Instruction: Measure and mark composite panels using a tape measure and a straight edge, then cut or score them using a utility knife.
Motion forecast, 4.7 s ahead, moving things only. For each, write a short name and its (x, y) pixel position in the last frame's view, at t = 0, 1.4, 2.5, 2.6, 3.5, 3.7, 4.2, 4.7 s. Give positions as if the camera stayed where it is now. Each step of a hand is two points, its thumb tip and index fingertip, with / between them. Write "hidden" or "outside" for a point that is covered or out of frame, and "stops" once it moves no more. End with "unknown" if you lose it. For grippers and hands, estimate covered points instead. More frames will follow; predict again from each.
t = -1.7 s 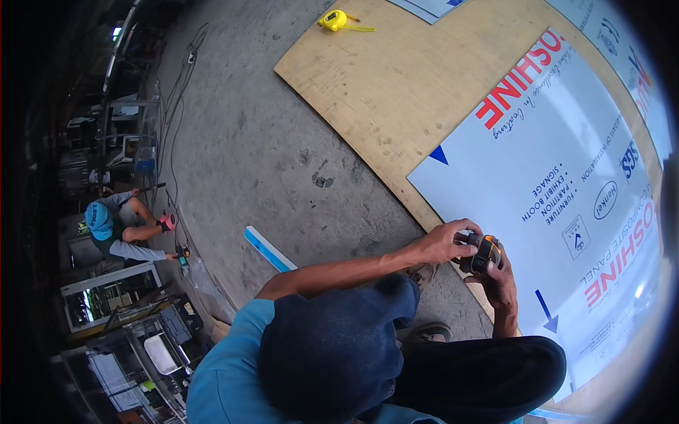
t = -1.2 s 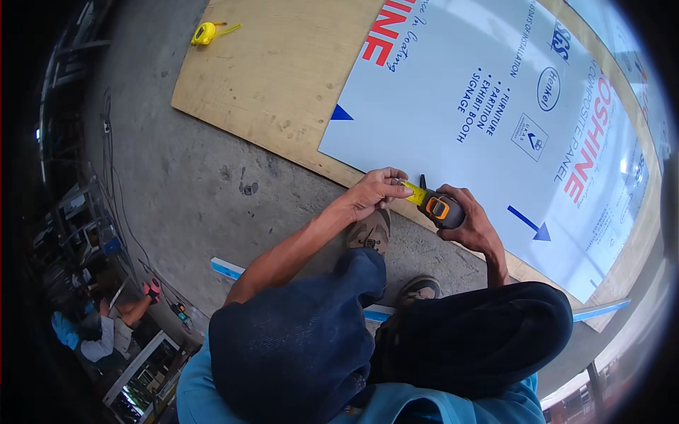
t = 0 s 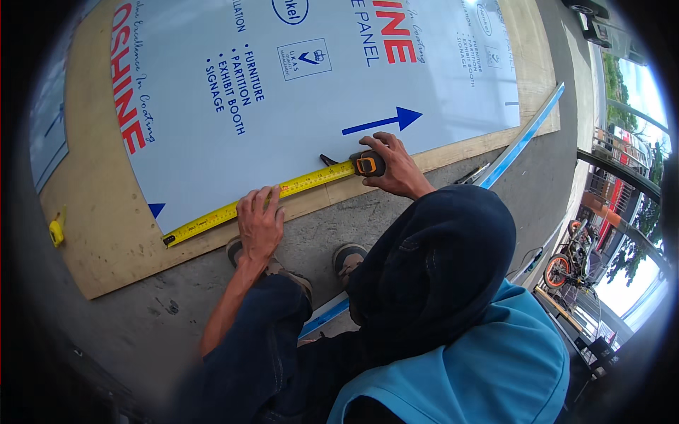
black and orange tape measure: (367, 164) (370, 162) (363, 168) (370, 165) (326, 177) (326, 179) (339, 178) (426, 147)
left hand: (281, 211)/(276, 187) (308, 192)/(304, 170) (297, 196)/(307, 176) (307, 188)/(316, 169) (262, 206)/(275, 188) (267, 207)/(278, 188) (283, 199)/(286, 177) (285, 209)/(286, 183)
right hand: (367, 185)/(363, 145) (373, 149)/(381, 137) (459, 163)/(471, 164) (475, 163)/(482, 164) (456, 136)/(471, 134) (454, 132)/(471, 124) (343, 191)/(331, 163) (435, 159)/(428, 132)

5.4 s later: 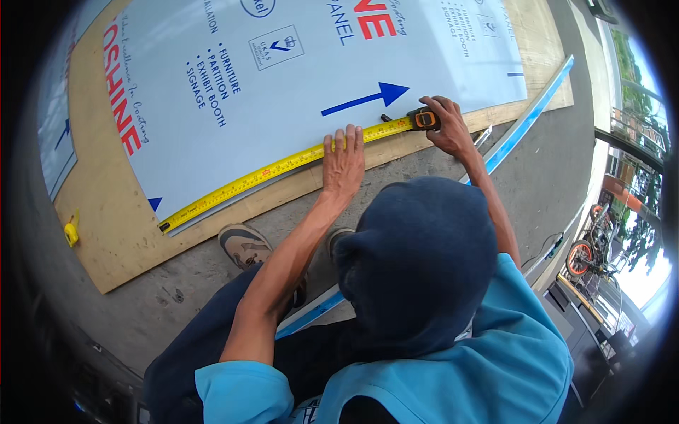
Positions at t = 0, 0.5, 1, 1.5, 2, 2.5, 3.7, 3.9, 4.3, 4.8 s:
black and orange tape measure: (424, 120) (441, 119) (428, 121) stops
black and yellow utility knife: (483, 137) (487, 146) (598, 92) (309, 197) (295, 175) (291, 181) (302, 184) (319, 182) (324, 188) (324, 191)
left hand: (356, 150)/(358, 126) (388, 138)/(384, 134) (383, 142)/(380, 135) (389, 140)/(384, 131) (390, 135)/(387, 130) (389, 137)/(384, 134) (394, 136)/(389, 124) stops
right hand: (436, 132)/(424, 101) (491, 131)/(499, 130) (602, 54)/(597, 56) (292, 161)/(305, 160) (290, 138)/(303, 136) (292, 141)/(305, 144) (291, 152)/(283, 147) (303, 155)/(308, 154) (310, 170)/(311, 165) (305, 165)/(314, 166)

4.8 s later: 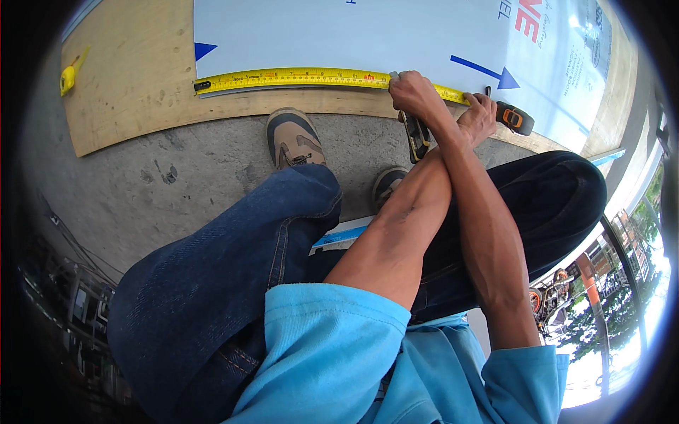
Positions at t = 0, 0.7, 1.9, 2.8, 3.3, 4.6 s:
black and yellow utility knife: (413, 124) (413, 124) (407, 125) (411, 120) (403, 126) (541, 45)
left hand: (482, 115)/(480, 103) (482, 114)/(480, 103) (481, 117)/(481, 105) (479, 120)/(477, 114) (478, 123)/(478, 113) (447, 102)/(448, 95)
right hand: (393, 88)/(399, 94) (394, 87)/(399, 94) (389, 89)/(396, 96) (390, 91)/(395, 96) (387, 93)/(392, 101) (490, 143)/(506, 105)

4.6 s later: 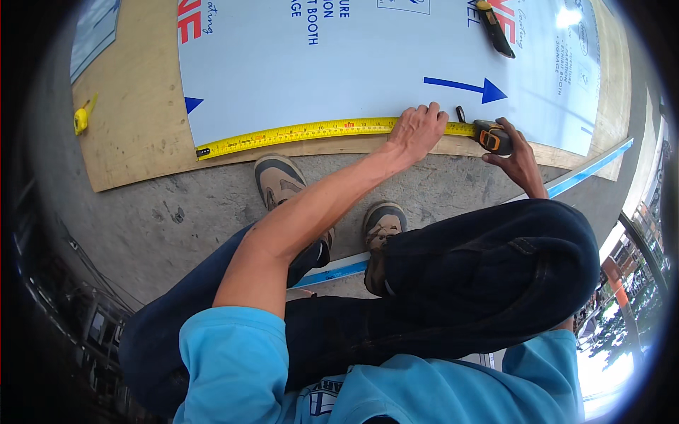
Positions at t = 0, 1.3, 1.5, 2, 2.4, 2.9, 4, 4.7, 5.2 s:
black and orange tape measure: (491, 138) (371, 160) (475, 127) (529, 135) (517, 123) (508, 120) (506, 120) hidden hidden
left hand: (431, 127)/(431, 119) (344, 158)/(340, 154) (238, 138)/(236, 128) (189, 139)/(186, 134) (195, 131)/(189, 133) (196, 131)/(188, 132) (188, 136)/(188, 135) unknown
right hand: (483, 162)/(495, 119) (384, 177)/(369, 135) (483, 155)/(479, 116) (539, 160)/(542, 128) (506, 125)/(527, 118) (493, 123)/(520, 116) (495, 126)/(521, 117) outside outside

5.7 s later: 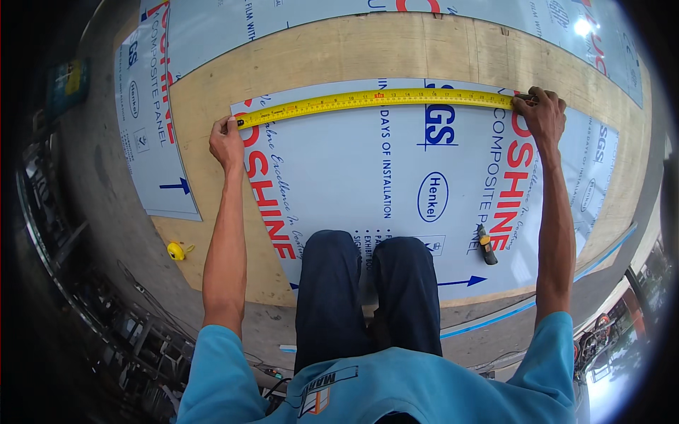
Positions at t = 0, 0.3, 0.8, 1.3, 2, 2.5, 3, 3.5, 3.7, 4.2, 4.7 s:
black and orange tape measure: (527, 101) (527, 101) (530, 109) (537, 112) stops
black and yellow utility knife: (486, 245) (486, 245) (486, 245) (476, 235) (391, 112) (401, 109) (402, 106) (401, 105) (403, 106) (399, 103) (396, 101)
left hand: (231, 117)/(229, 118) (337, 117)/(324, 99) (502, 119)/(503, 107) (499, 118)/(501, 108) (498, 115)/(502, 106) (499, 115)/(503, 105) (498, 115)/(502, 106) (498, 114)/(503, 104) (500, 115)/(504, 104) (499, 115)/(504, 105) (501, 120)/(504, 109)
right hand: (519, 99)/(533, 90) (519, 103)/(533, 96) (523, 115)/(544, 95) (468, 240)/(478, 222) (387, 121)/(396, 120) (397, 118)/(405, 119) (399, 115)/(408, 119) (398, 115)/(407, 120) (399, 115)/(407, 120) (396, 116)/(406, 120) (394, 120)/(402, 117)

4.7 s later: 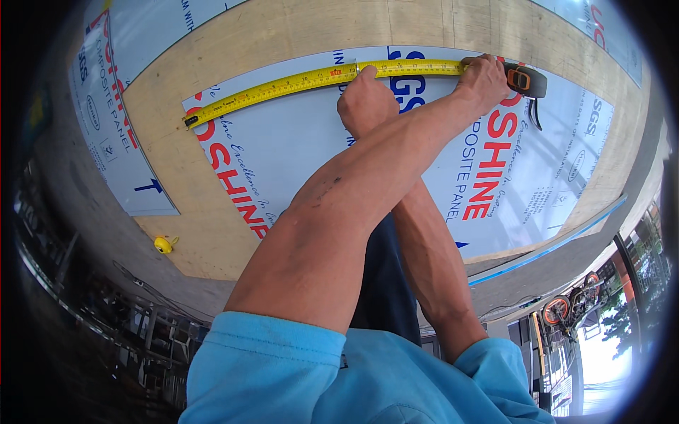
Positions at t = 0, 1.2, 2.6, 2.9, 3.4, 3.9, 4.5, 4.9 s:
black and orange tape measure: (525, 81) (522, 80) (484, 97) (301, 217) (243, 352) (230, 257) (228, 262) (228, 262)
black and yellow utility knife: (358, 70) (355, 69) (494, 194) stops
long blue and silver straight edge: (496, 272) (496, 272) (496, 272) (496, 272) (496, 272) (477, 271) (475, 307) (471, 287)
left hand: (482, 85)/(486, 73) (476, 83)/(482, 74) (346, 105)/(363, 82) (267, 218)/(264, 197) (264, 331)/(214, 301) (241, 247)/(217, 244) (254, 231)/(248, 219) (256, 225)/(251, 214)
right hand: (356, 92)/(365, 87) (359, 88)/(365, 88) (487, 90)/(500, 78) (299, 214)/(319, 185) (281, 349)/(278, 308) (402, 268)/(417, 274) (397, 298)/(408, 301) (373, 303)/(393, 303)

